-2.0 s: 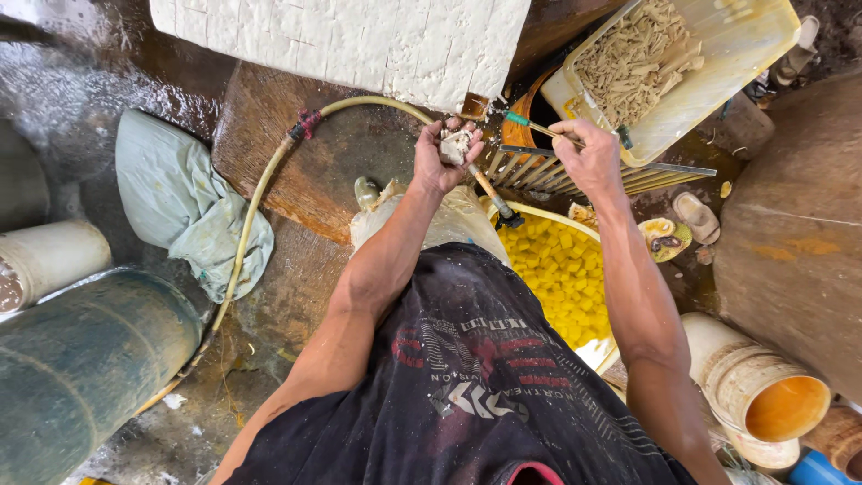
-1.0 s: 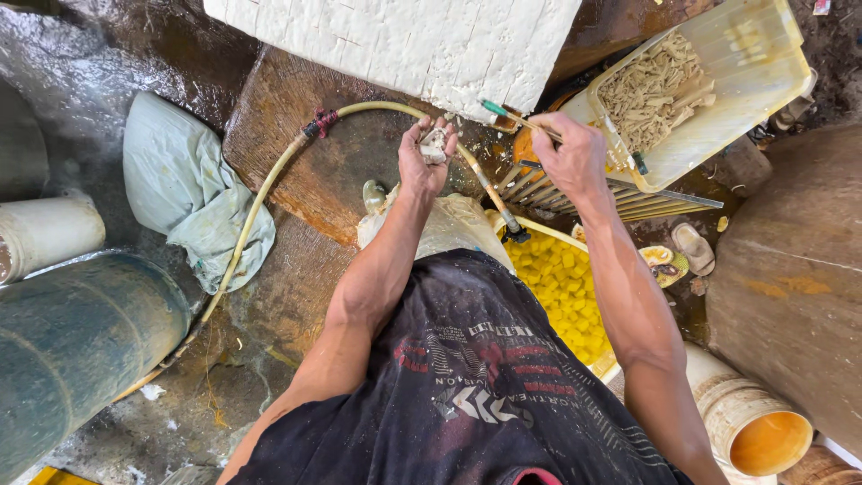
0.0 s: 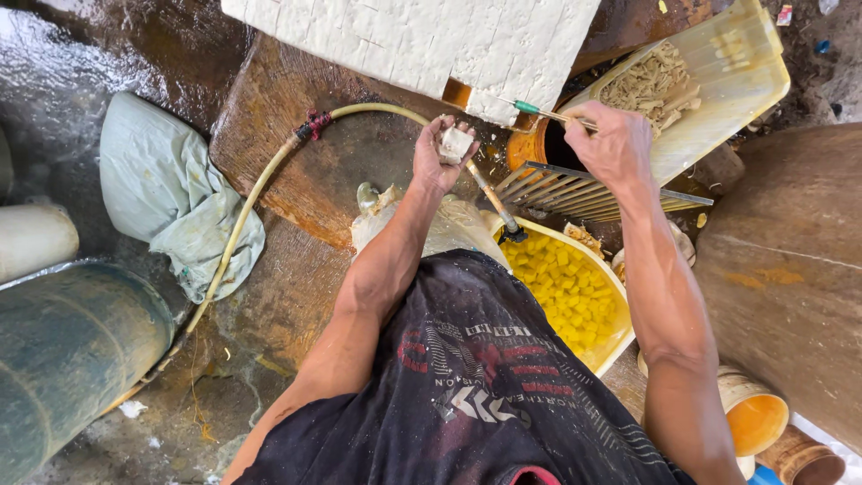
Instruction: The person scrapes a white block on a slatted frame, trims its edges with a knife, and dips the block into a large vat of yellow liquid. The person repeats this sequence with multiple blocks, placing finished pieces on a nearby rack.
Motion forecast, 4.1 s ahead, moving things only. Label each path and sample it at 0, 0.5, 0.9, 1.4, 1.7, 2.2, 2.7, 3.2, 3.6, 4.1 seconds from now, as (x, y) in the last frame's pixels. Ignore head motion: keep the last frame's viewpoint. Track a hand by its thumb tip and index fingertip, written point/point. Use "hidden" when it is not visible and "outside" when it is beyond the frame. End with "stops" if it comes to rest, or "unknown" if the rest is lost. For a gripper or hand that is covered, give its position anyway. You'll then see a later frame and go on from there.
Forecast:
small knife with green-banded wooden handle: (533, 110) (528, 134) (546, 121) (567, 186) (665, 233) (469, 151) (442, 89) outside (435, 72) outside
handful of white tofu pieces: (455, 143) (466, 142) (482, 150) (491, 172) (636, 142) hidden hidden hidden hidden hidden
left hand: (437, 115)/(451, 114) (448, 116)/(468, 113) (466, 119)/(483, 124) (494, 144)/(507, 149) (631, 123)/(630, 138) (452, 87)/(472, 94) outside outside outside outside
right hand: (571, 121)/(566, 114) (572, 143)/(564, 141) (584, 134)/(577, 131) (592, 211)/(592, 200) (651, 266)/(653, 256) (487, 194)/(478, 194) (461, 133)/(434, 125) (442, 14)/(439, 0) (417, 112)/(424, 102) (411, 16)/(419, 6)

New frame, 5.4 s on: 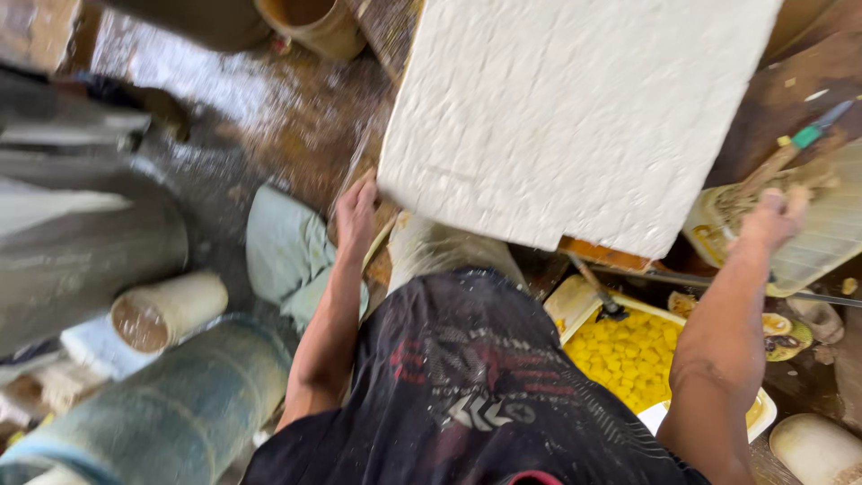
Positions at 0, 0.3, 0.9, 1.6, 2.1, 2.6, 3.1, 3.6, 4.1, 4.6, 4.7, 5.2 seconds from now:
scored white tofu slab: (566, 101) (560, 117) (564, 93) (576, 52) (586, 28) (589, 9) outside outside outside hidden hidden hidden
yellow-stained wooden board: (606, 253) (599, 254) (607, 245) (647, 195) (642, 159) (622, 103) outside outside outside (363, 59) (343, 117) (329, 440)
left hand: (370, 182)/(374, 171) (387, 186)/(379, 163) (381, 175)/(399, 153) (386, 100)/(411, 68) (408, 39)/(433, 23) outside outside outside outside (144, 305)/(152, 212) (181, 377)/(180, 302) outside
right hand: (776, 182)/(806, 170) (726, 258)/(761, 254) (648, 247)/(646, 243) (698, 199)/(707, 186) (716, 168)/(710, 168) (724, 115)/(717, 113) outside outside (828, 78)/(811, 76) (655, 163)/(639, 141) (640, 151)/(625, 134) (344, 268)/(344, 270)

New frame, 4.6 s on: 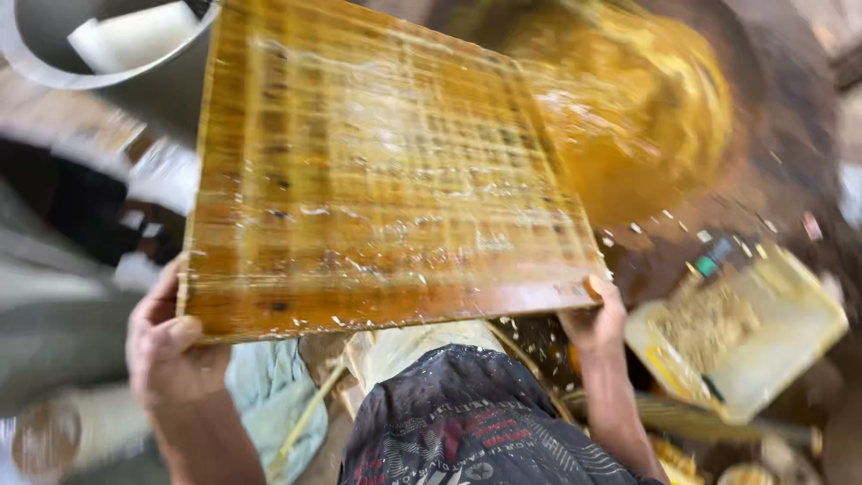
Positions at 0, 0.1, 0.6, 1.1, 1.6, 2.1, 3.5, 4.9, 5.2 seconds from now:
yellow-stained wooden board: (384, 182) (370, 215) outside outside outside outside outside outside outside
left hand: (188, 321)/(214, 255) (172, 418)/(189, 349) outside outside outside outside outside outside outside
right hand: (599, 281)/(585, 264) (586, 271)/(574, 259) (324, 369)/(323, 373) outside outside outside outside outside outside

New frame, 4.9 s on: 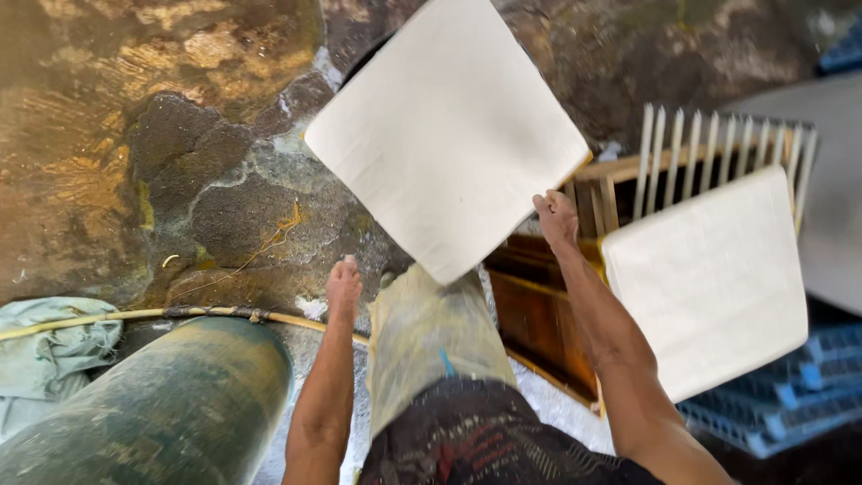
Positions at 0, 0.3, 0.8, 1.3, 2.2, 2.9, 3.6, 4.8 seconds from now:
uncut white tofu slab on a board: (448, 135) (432, 135) (441, 157) (322, 229) outside outside outside outside
left hand: (348, 239)/(350, 250) (363, 190)/(352, 206) (348, 180)/(344, 197) (208, 265)/(223, 280) outside outside outside outside
right hand: (528, 188)/(544, 180) (512, 88)/(543, 65) (492, 80)/(501, 80) (385, 138)/(402, 116) outside outside outside outside

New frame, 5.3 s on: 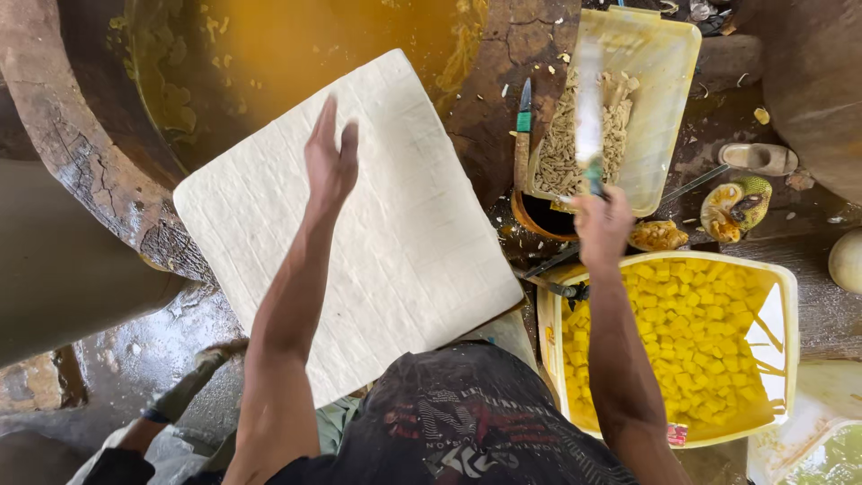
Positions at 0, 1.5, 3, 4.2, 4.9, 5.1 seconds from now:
long knife with black and green handle: (591, 162) (540, 312) (346, 433) (754, 244) (245, 330) (162, 313)
thin white tofu trimmings: hidden hidden (325, 375) (614, 213) hidden hidden
left hand: (352, 125)/(333, 98) (500, 240)/(489, 238) (309, 379)/(312, 368) (602, 200)/(604, 182) (182, 212)/(190, 200) (186, 179)/(195, 170)
right hand: (585, 191)/(589, 182) (545, 335)/(550, 310) (387, 388)/(374, 375) (765, 248)/(757, 227) (299, 323)/(308, 317) (219, 305)/(236, 305)

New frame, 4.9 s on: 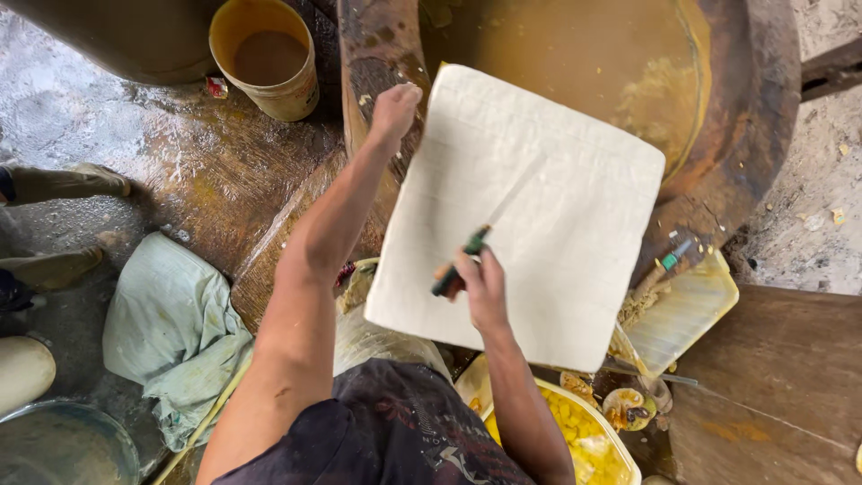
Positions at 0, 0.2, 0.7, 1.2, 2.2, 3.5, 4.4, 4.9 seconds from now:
long knife with black and green handle: (482, 232) (415, 161) (411, 175) (372, 282) (625, 363) (575, 103) (765, 310) (674, 468)
thin white tofu trimmings: hidden hidden hidden (402, 212) (723, 338) hidden hidden hidden
left hand: (424, 82)/(424, 77) (444, 64)/(448, 64) (446, 98)/(444, 109) (409, 200)/(410, 210) (668, 274)/(660, 262) (550, 82)/(510, 95) (780, 269)/(756, 260) (581, 374)/(579, 361)
right hand: (465, 256)/(464, 255) (402, 178)/(404, 189) (393, 194)/(396, 205) (351, 305)/(358, 308) (587, 379)/(574, 369) (583, 98)/(558, 94) (759, 323)/(756, 306) (671, 478)/(665, 468)

